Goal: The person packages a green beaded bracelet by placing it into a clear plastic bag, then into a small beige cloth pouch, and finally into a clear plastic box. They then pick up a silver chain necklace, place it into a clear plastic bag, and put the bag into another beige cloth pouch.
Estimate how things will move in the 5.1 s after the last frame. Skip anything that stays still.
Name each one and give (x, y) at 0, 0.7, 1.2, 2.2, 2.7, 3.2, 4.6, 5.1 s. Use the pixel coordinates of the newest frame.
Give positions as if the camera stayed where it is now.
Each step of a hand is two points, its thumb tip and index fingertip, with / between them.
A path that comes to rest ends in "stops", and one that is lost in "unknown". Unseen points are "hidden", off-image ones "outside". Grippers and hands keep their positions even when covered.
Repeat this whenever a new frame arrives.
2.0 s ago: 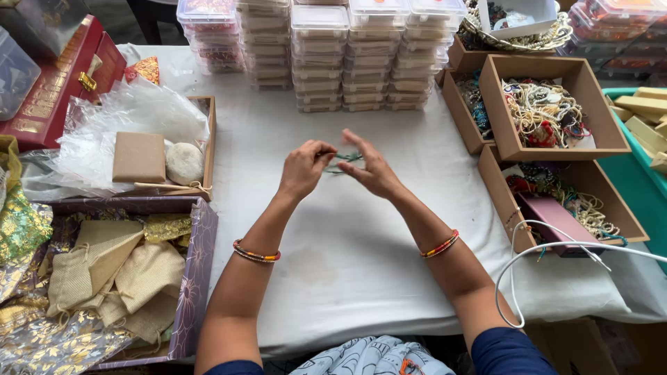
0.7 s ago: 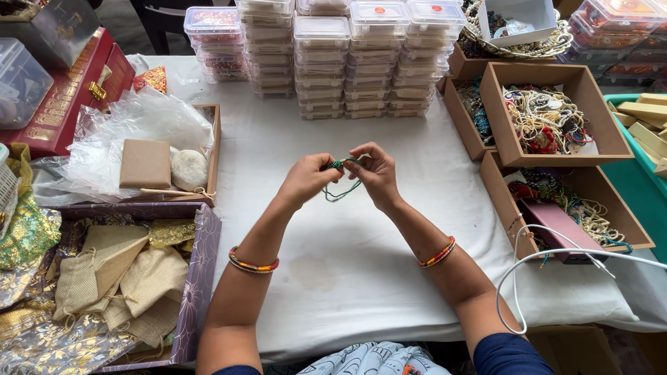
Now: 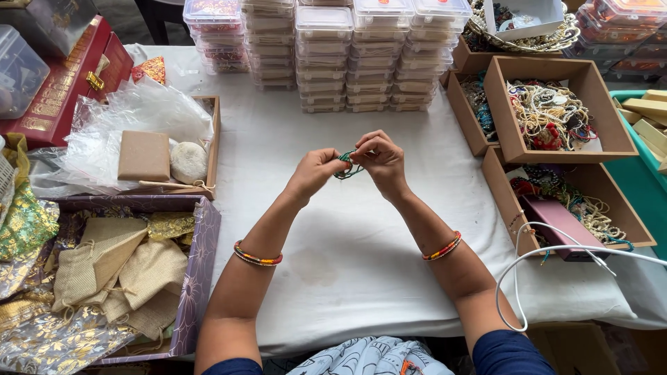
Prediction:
green beaded bracelet: (346, 166) (343, 158) (351, 169) (352, 166) (345, 167) (348, 172) (342, 177) (339, 183)
left hand: (343, 167)/(342, 173) (352, 172)/(347, 164) (353, 176)/(347, 165) (354, 176)/(350, 171) (329, 152)/(330, 141) (337, 163)/(335, 159) (82, 144)/(77, 136) (58, 105)/(55, 100)
right hand: (351, 158)/(355, 155) (354, 152)/(338, 150) (354, 153)/(341, 152) (353, 155)/(341, 149) (344, 163)/(334, 153) (344, 165)/(339, 163) (342, 167)/(332, 161) (337, 173)/(327, 169)

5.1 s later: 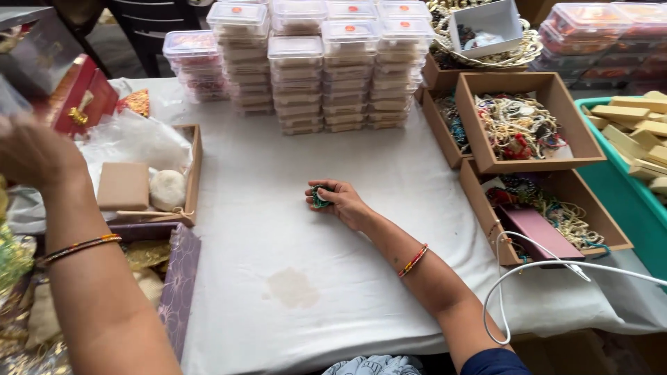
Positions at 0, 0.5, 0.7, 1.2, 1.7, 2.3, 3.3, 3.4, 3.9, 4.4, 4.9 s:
green beaded bracelet: (321, 197) (341, 168) (362, 161) (345, 173) (327, 177) (330, 172) (326, 171) (325, 171) (343, 183) (298, 170) (329, 175)
small clear plastic bag: hidden (311, 132) (325, 159) (322, 163) (310, 150) (310, 150) (320, 164) (320, 163) (339, 161) (311, 156) (326, 159)
left hand: (37, 132)/(34, 127) (302, 132)/(296, 115) (308, 169)/(300, 153) (323, 194)/(317, 187) (318, 165)/(315, 167) (317, 156)/(313, 152) (327, 158)/(318, 154) (322, 153)/(312, 149) (324, 162)/(312, 145) (308, 175)/(318, 158) (312, 177)/(315, 167)
right hand: (319, 187)/(309, 183) (343, 163)/(338, 149) (366, 155)/(365, 141) (345, 166)/(337, 158) (332, 174)/(316, 163) (333, 173)/(325, 164) (347, 173)/(347, 176) (345, 176)/(347, 178) (344, 154)/(348, 151) (332, 150)/(338, 146) (344, 159)/(342, 147)

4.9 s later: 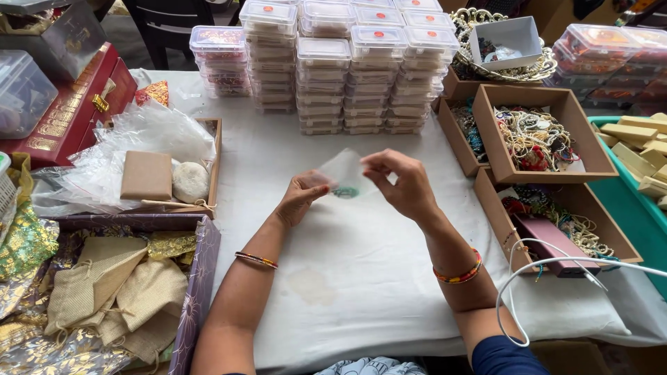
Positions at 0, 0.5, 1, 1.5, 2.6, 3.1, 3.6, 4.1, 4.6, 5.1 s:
green beaded bracelet: (345, 192) (319, 203) (322, 199) (314, 176) (343, 193) (339, 201) (338, 208) (336, 211) (340, 198) (341, 180)
small clear plastic bag: (343, 175) (339, 183) (345, 183) (338, 172) (351, 169) (348, 176) (341, 186) (340, 193) (342, 192) (346, 173)
left hand: (327, 191)/(329, 181) (323, 181)/(324, 174) (318, 179)/(326, 174) (304, 171)/(316, 164) (334, 183)/(336, 178) (336, 187)/(337, 185) (333, 189)/(336, 188) (333, 187)/(337, 187) (329, 184)/(337, 179) (327, 175)/(337, 175)
right hand: (363, 177)/(361, 165) (364, 177)/(359, 169) (367, 177)/(363, 171) (372, 168)/(367, 166) (358, 178)/(353, 173) (352, 189)/(349, 181) (348, 191)/(347, 189) (346, 194)/(342, 192) (354, 187)/(346, 181) (354, 186)/(350, 186)

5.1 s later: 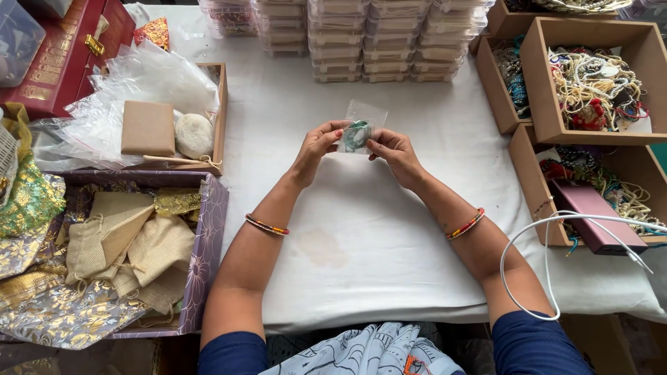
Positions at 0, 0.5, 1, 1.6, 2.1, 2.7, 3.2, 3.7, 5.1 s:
green beaded bracelet: (355, 135) (355, 151) (351, 157) (354, 148) (343, 150) (352, 146) (378, 123) (347, 142) (343, 148)
small clear plastic bag: (361, 128) (355, 150) (353, 154) (354, 143) (343, 147) (351, 147) (378, 123) (351, 142) (345, 149)
beige cloth drawstring pouch: (102, 242) (102, 242) (102, 242) (102, 242) (102, 242) (129, 126) (317, 138) (298, 126) (296, 151)
left hand: (339, 130)/(350, 130) (351, 142)/(350, 129) (353, 142)/(352, 124) (357, 140)/(351, 119) (329, 157)/(320, 122) (147, 134)/(167, 116) (317, 121)/(313, 105) (322, 139)/(318, 138) (338, 191)/(340, 117)
right hand: (369, 143)/(365, 143) (364, 147)/(361, 144) (363, 142)/(358, 129) (368, 129)/(367, 123) (356, 135)/(356, 128) (362, 131)/(363, 125) (394, 117)/(399, 114) (363, 142)/(358, 137) (348, 147)/(350, 144)

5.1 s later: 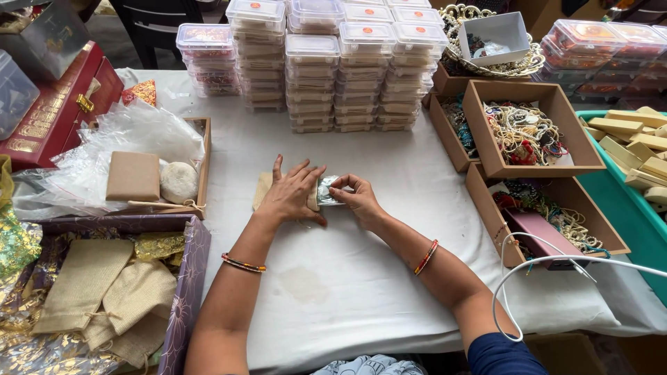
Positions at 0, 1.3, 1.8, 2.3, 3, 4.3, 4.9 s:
beige cloth drawstring pouch: (287, 194) (313, 190) (337, 185) (346, 186) (341, 185) (334, 182) (334, 176)
left hand: (325, 230)/(324, 163) (329, 173)/(329, 158) (336, 166)/(335, 171) (348, 178)/(341, 174) (350, 201)/(348, 167) (319, 197)/(315, 188) (340, 204)/(331, 196)
right hand: (332, 189)/(334, 186) (330, 195)/(327, 179) (334, 197)/(348, 168) (347, 192)/(348, 178) (347, 189)/(346, 185) (363, 189)/(359, 187) (345, 208)/(341, 196)

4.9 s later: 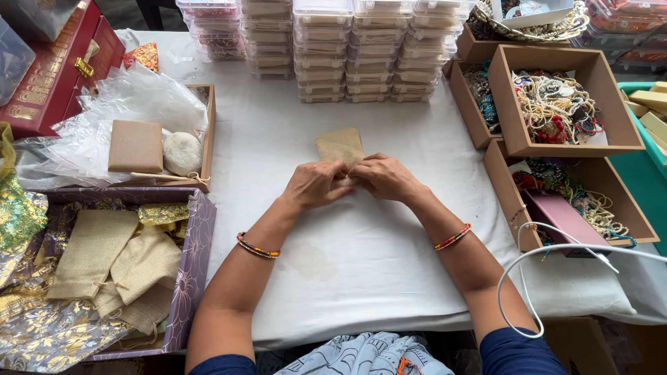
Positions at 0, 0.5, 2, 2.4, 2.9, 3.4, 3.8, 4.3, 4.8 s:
beige cloth drawstring pouch: (342, 153) (345, 171) (349, 176) (350, 176) (340, 160) (340, 166) (340, 166) (344, 175) (341, 164)
left hand: (349, 183)/(340, 174) (339, 171)/(333, 160) (353, 181)/(348, 170) (354, 175)/(343, 171) (338, 159)/(328, 158) (335, 175)/(337, 168) (321, 179)/(317, 171) (334, 181)/(334, 182) (338, 201)/(343, 179)
right hand: (354, 186)/(350, 174) (352, 173)/(349, 170) (352, 167)/(356, 164) (355, 161)/(359, 158) (348, 173)/(350, 160) (347, 175)/(346, 167) (351, 178)/(345, 171) (350, 192)/(340, 184) (359, 182)/(350, 175)

